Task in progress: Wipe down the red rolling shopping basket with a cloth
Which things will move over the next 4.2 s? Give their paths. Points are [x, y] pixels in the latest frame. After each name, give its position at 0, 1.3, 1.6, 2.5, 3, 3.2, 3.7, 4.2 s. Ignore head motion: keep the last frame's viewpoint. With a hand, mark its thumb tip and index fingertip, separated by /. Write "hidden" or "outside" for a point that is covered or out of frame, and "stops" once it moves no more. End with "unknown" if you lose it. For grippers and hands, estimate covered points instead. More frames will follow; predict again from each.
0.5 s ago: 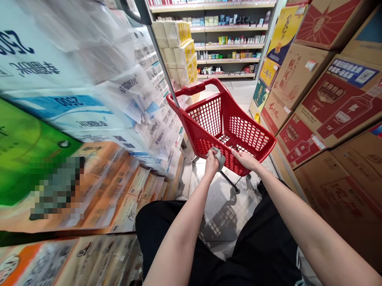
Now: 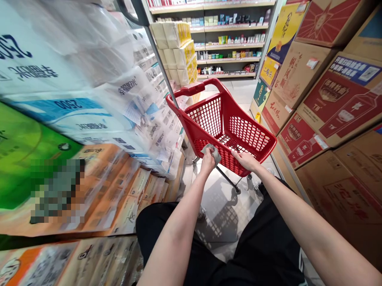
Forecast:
gray cleaning cloth: [213, 153] [215, 159] [215, 160] [223, 165] [219, 170] [221, 162] [227, 165] [232, 168]
left hand: [211, 157]/[212, 151] [212, 156]/[211, 151] [212, 160]/[210, 156] [220, 163]/[217, 159] [218, 167]/[215, 163] [222, 162]/[219, 157] [224, 166]/[223, 160] [231, 168]/[229, 162]

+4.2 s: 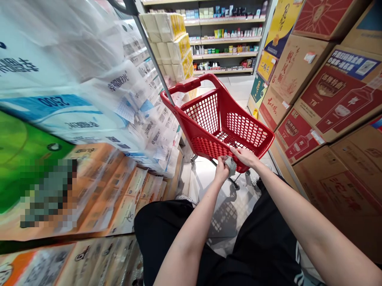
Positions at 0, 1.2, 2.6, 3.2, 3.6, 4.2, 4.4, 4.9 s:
red rolling shopping basket: [220, 126] [222, 126] [223, 126] [226, 128] [228, 128] [229, 130] stops
gray cleaning cloth: [230, 165] [211, 151] hidden [213, 152] [224, 142] [206, 134] [205, 135] [198, 137]
left hand: [229, 165]/[227, 160] [211, 150]/[208, 147] unknown
right hand: [233, 149]/[238, 158] [244, 149]/[254, 156] [249, 147]/[260, 155] [254, 142]/[255, 153] [255, 143]/[256, 155] [254, 139]/[257, 148] [231, 134]/[235, 144] [231, 135]/[237, 146]

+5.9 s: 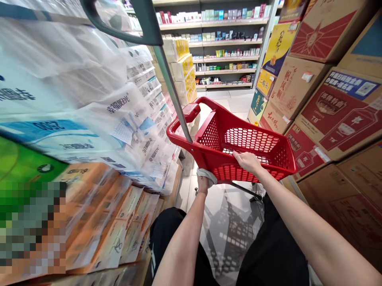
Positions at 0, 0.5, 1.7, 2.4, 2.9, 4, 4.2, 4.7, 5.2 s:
red rolling shopping basket: [234, 146] [237, 150] [242, 157] [239, 156] [234, 153] stops
gray cleaning cloth: hidden hidden [183, 154] [186, 156] [194, 160] [189, 159] [166, 150] [197, 166] [181, 158]
right hand: [235, 153]/[240, 164] [237, 154]/[242, 164] [219, 154]/[224, 162] [221, 152]/[225, 160] [226, 150]/[229, 158] [228, 151]/[232, 159] [230, 150]/[233, 159] stops

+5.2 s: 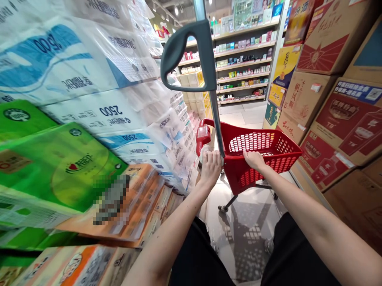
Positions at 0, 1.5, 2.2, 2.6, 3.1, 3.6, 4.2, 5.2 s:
red rolling shopping basket: [248, 153] [248, 151] [249, 151] [249, 150] [248, 150] [252, 149] [254, 145] [248, 148]
gray cleaning cloth: [207, 156] [221, 164] [220, 154] [220, 164] [227, 152] [234, 164] [243, 157] [224, 158]
left hand: [221, 163]/[220, 152] [229, 169]/[224, 161] [234, 165]/[234, 157] [223, 156]/[225, 158] [238, 164]/[237, 158] [242, 149]/[235, 155] [253, 163]/[249, 155] [225, 150]/[226, 153]
right hand: [244, 151]/[247, 160] [244, 150]/[244, 157] [247, 146]/[243, 157] [249, 149]/[244, 158] [255, 145]/[252, 156] [250, 145]/[249, 153] [251, 143]/[254, 151] [244, 152]/[244, 156]

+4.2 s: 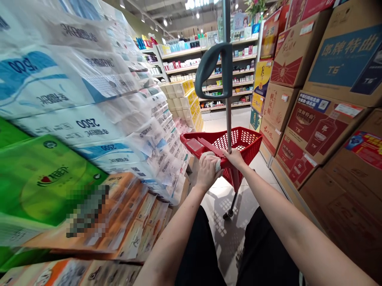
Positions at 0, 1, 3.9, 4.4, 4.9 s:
red rolling shopping basket: [226, 152] [221, 154] [231, 161] [234, 163] [234, 158]
gray cleaning cloth: [214, 164] [198, 165] [185, 164] [184, 154] [199, 160]
left hand: [223, 169]/[219, 161] [198, 157]/[201, 160] [188, 158]/[178, 154] [191, 150]/[193, 151] [210, 163]/[205, 160]
right hand: [223, 151]/[227, 157] [217, 158]/[219, 162] [214, 160]/[221, 169] [216, 161]/[223, 171] [225, 156]/[227, 163]

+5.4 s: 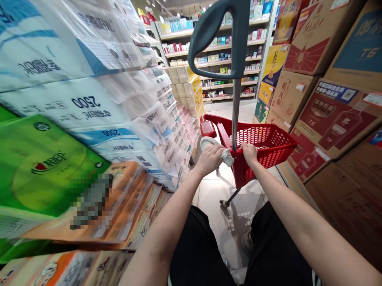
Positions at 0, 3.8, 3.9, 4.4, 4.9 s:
red rolling shopping basket: [248, 147] [234, 145] [234, 144] stops
gray cleaning cloth: [217, 151] [213, 152] [214, 152] [219, 151] [232, 154]
left hand: [226, 156]/[227, 151] [230, 140]/[229, 141] [231, 137]/[229, 141] [222, 151]/[230, 135] [233, 150]/[234, 140]

